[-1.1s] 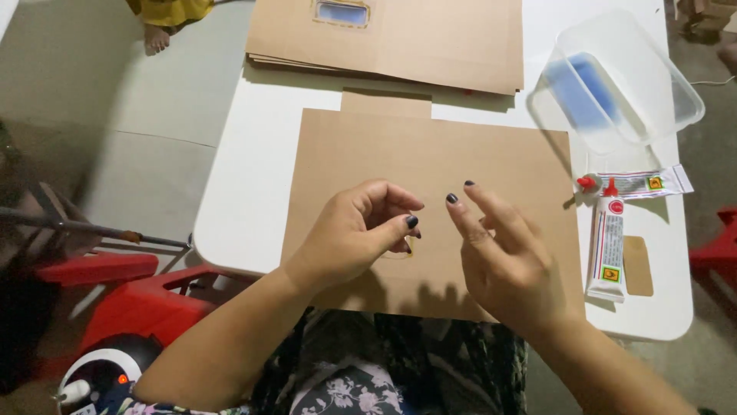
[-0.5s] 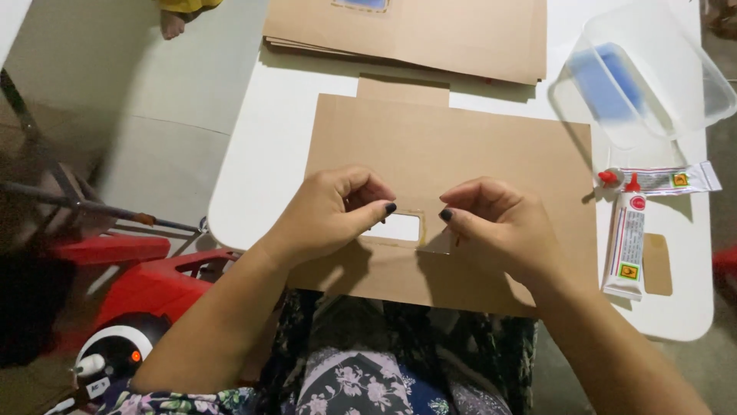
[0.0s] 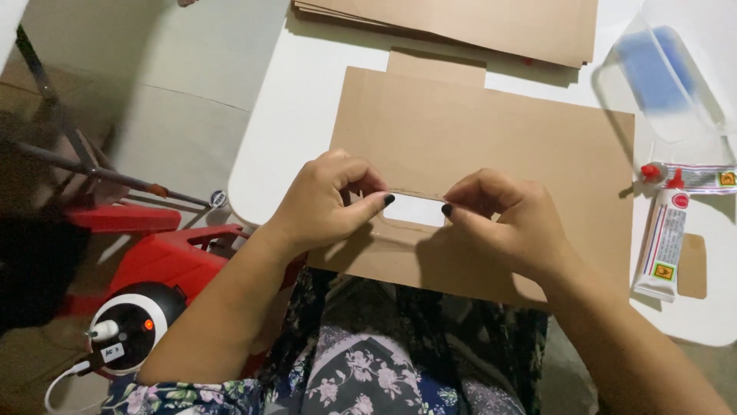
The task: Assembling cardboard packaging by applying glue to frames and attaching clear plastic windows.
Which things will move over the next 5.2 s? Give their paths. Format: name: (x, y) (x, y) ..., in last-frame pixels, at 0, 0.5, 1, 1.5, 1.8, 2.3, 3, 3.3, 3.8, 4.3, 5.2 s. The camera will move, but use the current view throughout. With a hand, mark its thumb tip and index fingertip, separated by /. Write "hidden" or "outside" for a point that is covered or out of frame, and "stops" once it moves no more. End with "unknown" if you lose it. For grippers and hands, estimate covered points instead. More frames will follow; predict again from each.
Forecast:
left hand: (386, 197)/(385, 192) (392, 203)/(385, 200) (387, 191)/(380, 187) (387, 186)/(381, 184) (387, 184)/(382, 183) (386, 182)/(378, 182) (387, 183)/(380, 179) (372, 214)/(382, 196) (379, 231)/(383, 198) (374, 223)/(382, 196) (360, 188)/(359, 186)
right hand: (455, 213)/(450, 197) (459, 215)/(452, 203) (459, 207)/(452, 195) (457, 207)/(453, 194) (458, 203)/(456, 194) (456, 202)/(456, 191) (481, 205)/(456, 198) (482, 206)/(457, 198) (478, 211)/(463, 195) (451, 264)/(448, 244) (465, 192)/(446, 193)

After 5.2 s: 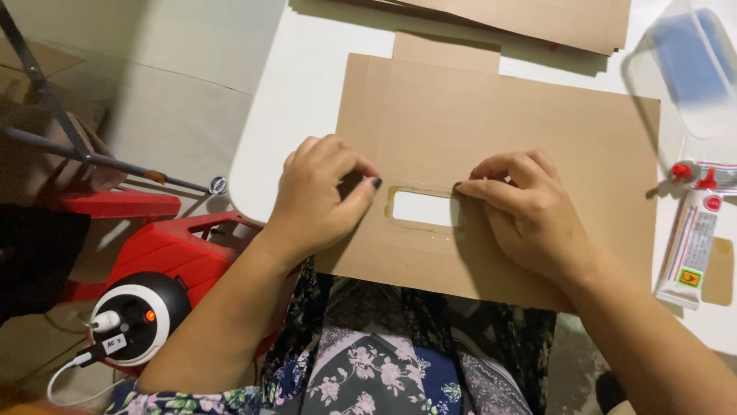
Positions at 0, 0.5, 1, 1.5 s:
left hand: (371, 183)/(370, 180) (376, 174)/(369, 175) (384, 169)/(368, 177) (383, 181)/(382, 177)

